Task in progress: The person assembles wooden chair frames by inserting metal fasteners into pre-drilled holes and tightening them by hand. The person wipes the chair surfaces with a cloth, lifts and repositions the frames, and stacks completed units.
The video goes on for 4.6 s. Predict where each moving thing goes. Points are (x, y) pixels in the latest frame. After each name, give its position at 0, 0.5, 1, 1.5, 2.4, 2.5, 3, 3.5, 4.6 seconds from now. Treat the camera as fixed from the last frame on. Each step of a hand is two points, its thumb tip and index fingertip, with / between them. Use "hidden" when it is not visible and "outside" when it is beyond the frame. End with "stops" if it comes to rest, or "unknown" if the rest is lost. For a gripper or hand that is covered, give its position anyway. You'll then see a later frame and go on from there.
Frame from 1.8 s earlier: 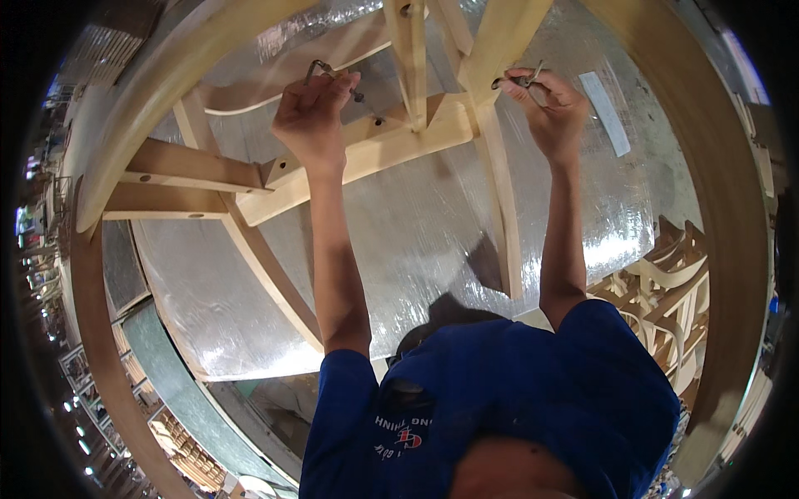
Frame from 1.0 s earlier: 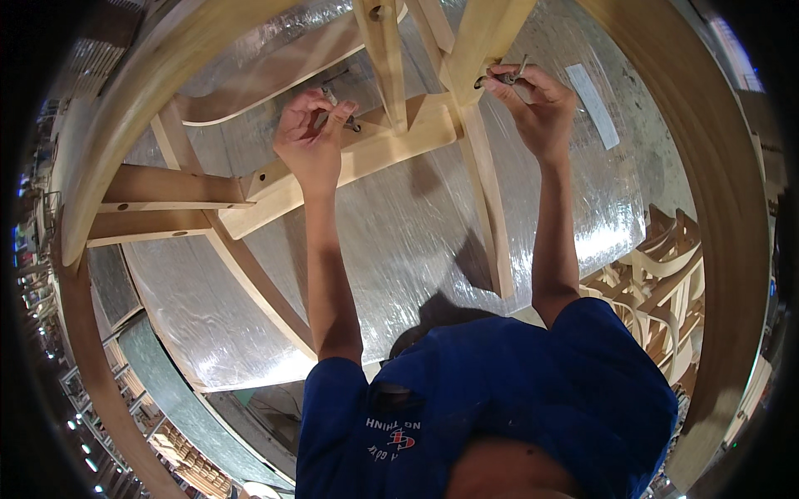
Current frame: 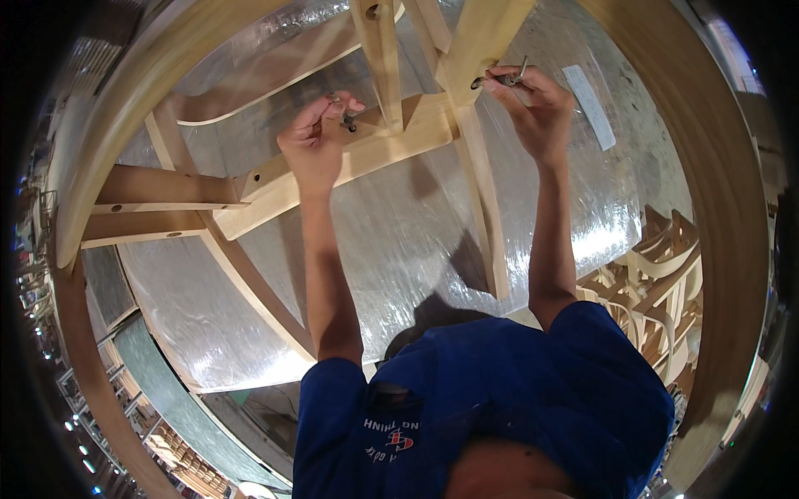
slim metal hand tool: (342, 112) (337, 98) (343, 103) (342, 103) (340, 97) (336, 99) (334, 102) (331, 114) (312, 134)
left hand: (341, 103)/(342, 98) (341, 99)/(339, 95) (345, 77)/(352, 69) (353, 94)/(348, 85) (341, 101)/(327, 95) (343, 98)/(326, 94) (349, 96)/(345, 85) (350, 58)/(335, 89) (297, 111)/(301, 104)

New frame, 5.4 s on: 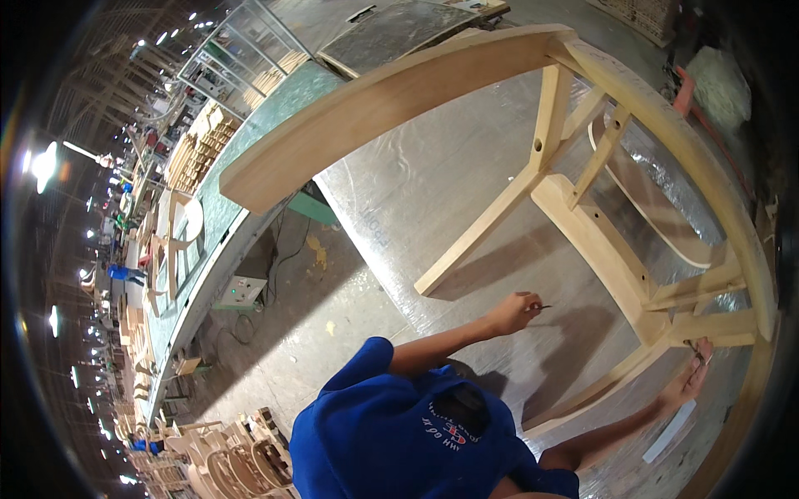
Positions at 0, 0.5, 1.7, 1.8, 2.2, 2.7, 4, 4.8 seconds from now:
slim metal hand tool: (537, 307) (515, 312) (625, 181) (626, 177) (628, 199) (617, 193) (626, 189) (509, 126)
slim metal hand tool: (697, 353) (700, 355) (704, 350) (703, 352) (702, 357) (703, 353) (699, 345) (617, 190)
left hand: (538, 309)/(540, 305) (487, 229)/(469, 205) (613, 180)/(616, 176) (613, 177)/(614, 177) (612, 185)/(618, 185) (601, 184)/(608, 182) (612, 176)/(617, 172) (508, 136)/(513, 138)
right hand: (699, 358)/(704, 343) (701, 357)/(707, 348) (704, 344)/(710, 343) (703, 347)/(707, 345) (704, 350)/(708, 352) (703, 347)/(708, 345) (696, 345)/(699, 345) (625, 203)/(641, 202)

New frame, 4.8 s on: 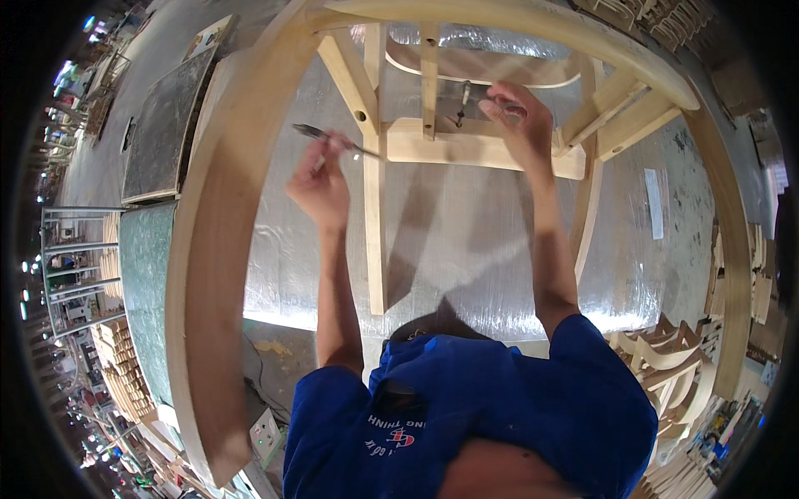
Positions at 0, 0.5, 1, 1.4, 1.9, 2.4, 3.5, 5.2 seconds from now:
slim metal hand tool: (335, 141) (346, 125) (344, 119) (346, 117) (343, 120) (348, 120) (341, 114) hidden
slim metal hand tool: (466, 97) (465, 102) (468, 99) (466, 104) (464, 104) (467, 104) (463, 101) (472, 114)
left hand: (334, 140)/(340, 137) (349, 118)/(344, 115) (347, 116)/(337, 109) (349, 120)/(337, 112) (344, 120)/(329, 112) (348, 121)/(327, 113) (347, 116)/(347, 109) (359, 118)/(353, 115)
right hand: (482, 103)/(494, 89) (454, 100)/(468, 99) (457, 100)/(470, 105) (458, 99)/(464, 102) (460, 106)/(463, 105) (463, 98)/(471, 93) (464, 93)/(482, 84) (480, 95)/(474, 99)

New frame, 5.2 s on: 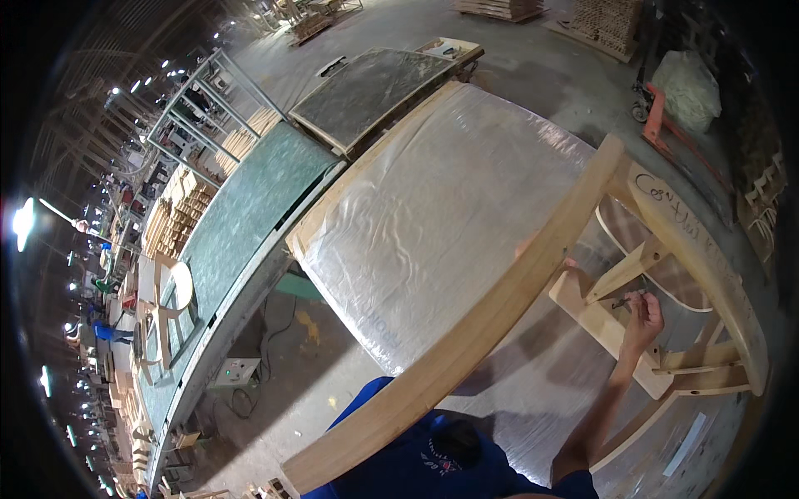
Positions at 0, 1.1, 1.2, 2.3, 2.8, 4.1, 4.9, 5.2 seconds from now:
wooden chair front leg and seat frame: (699, 249) (699, 249) (699, 249) (666, 237) (631, 393) (414, 350) (480, 237) (480, 237)
slim metal hand tool: (630, 299) (631, 285) (636, 285) hidden hidden hidden (677, 434) (678, 360)
left hand: (566, 248)/(562, 241) (489, 248)/(488, 231) (449, 220)/(492, 217) (593, 316)/(599, 321) (469, 342)/(484, 337) (527, 297)/(539, 283) (471, 346)/(465, 332) (461, 342)/(458, 327)
right hand: (646, 289)/(639, 288) (643, 282)/(639, 279) (645, 283)/(642, 285) (580, 366)/(581, 355) unknown

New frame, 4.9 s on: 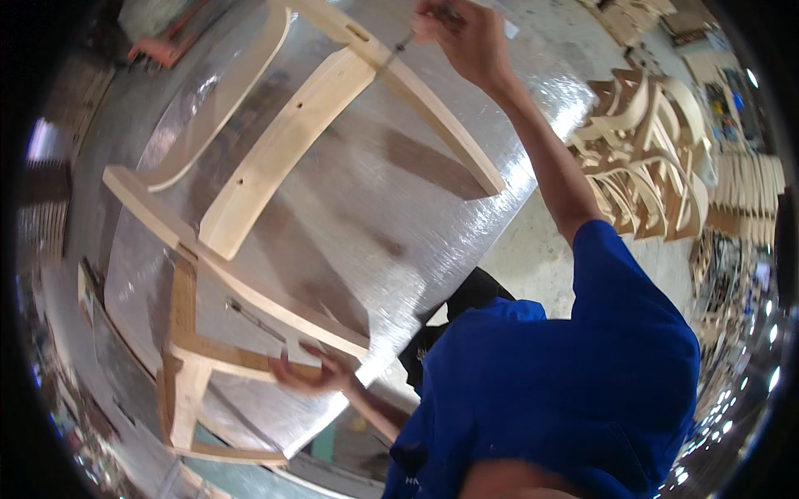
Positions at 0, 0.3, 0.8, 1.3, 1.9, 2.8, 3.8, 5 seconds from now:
slim metal hand tool: (253, 319) (253, 319) (253, 319) (253, 319) (247, 313) (236, 321) hidden (233, 317)
slim metal hand tool: (406, 41) (291, 70) (273, 83) (278, 89) (278, 85) (280, 88) (286, 74) (307, 211)
left hand: (292, 353)/(276, 363) (299, 351)/(286, 353) (265, 289)/(236, 307) (221, 259)/(205, 269) (259, 323)/(256, 326) (240, 314)/(236, 327) (198, 266)/(193, 268) (290, 225)/(274, 219)
right hand: (418, 28)/(417, 26) (279, 64)/(282, 59) (262, 78)/(270, 69) (269, 80)/(278, 75) (274, 83)/(271, 81) (280, 79)/(284, 72) (285, 53)/(285, 50) (292, 198)/(284, 195)

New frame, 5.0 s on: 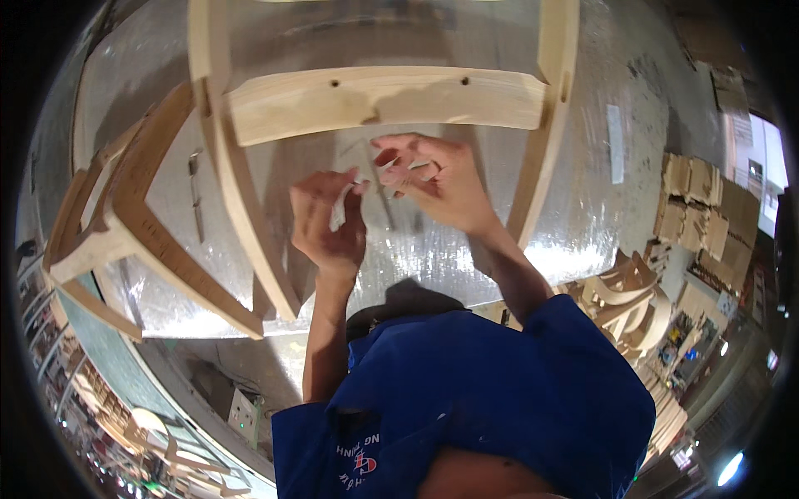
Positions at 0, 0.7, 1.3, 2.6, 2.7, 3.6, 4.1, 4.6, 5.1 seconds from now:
wooden chair back frame: (393, 97) (393, 97) (393, 97) (393, 97) (393, 97) (646, 375) outside (373, 493) (394, 485)
slim metal hand tool: (196, 195) (196, 195) (196, 195) (185, 177) (185, 171) hidden hidden hidden hidden
slim metal hand tool: (378, 185) (342, 221) (342, 221) hidden hidden hidden hidden hidden hidden
left hand: (352, 184)/(348, 170) (387, 60)/(364, 61) (380, 55)/(361, 59) (193, 179)/(193, 177) (188, 172)/(188, 167) (48, 214)/(57, 125) outside (445, 487)/(430, 480) (444, 475)/(434, 470)
right hand: (387, 171)/(381, 156) (479, 88)/(481, 82) (466, 91)/(471, 90) (543, 163)/(544, 158) (571, 149)/(571, 146) (695, 386)/(705, 330) outside outside outside/(348, 494)

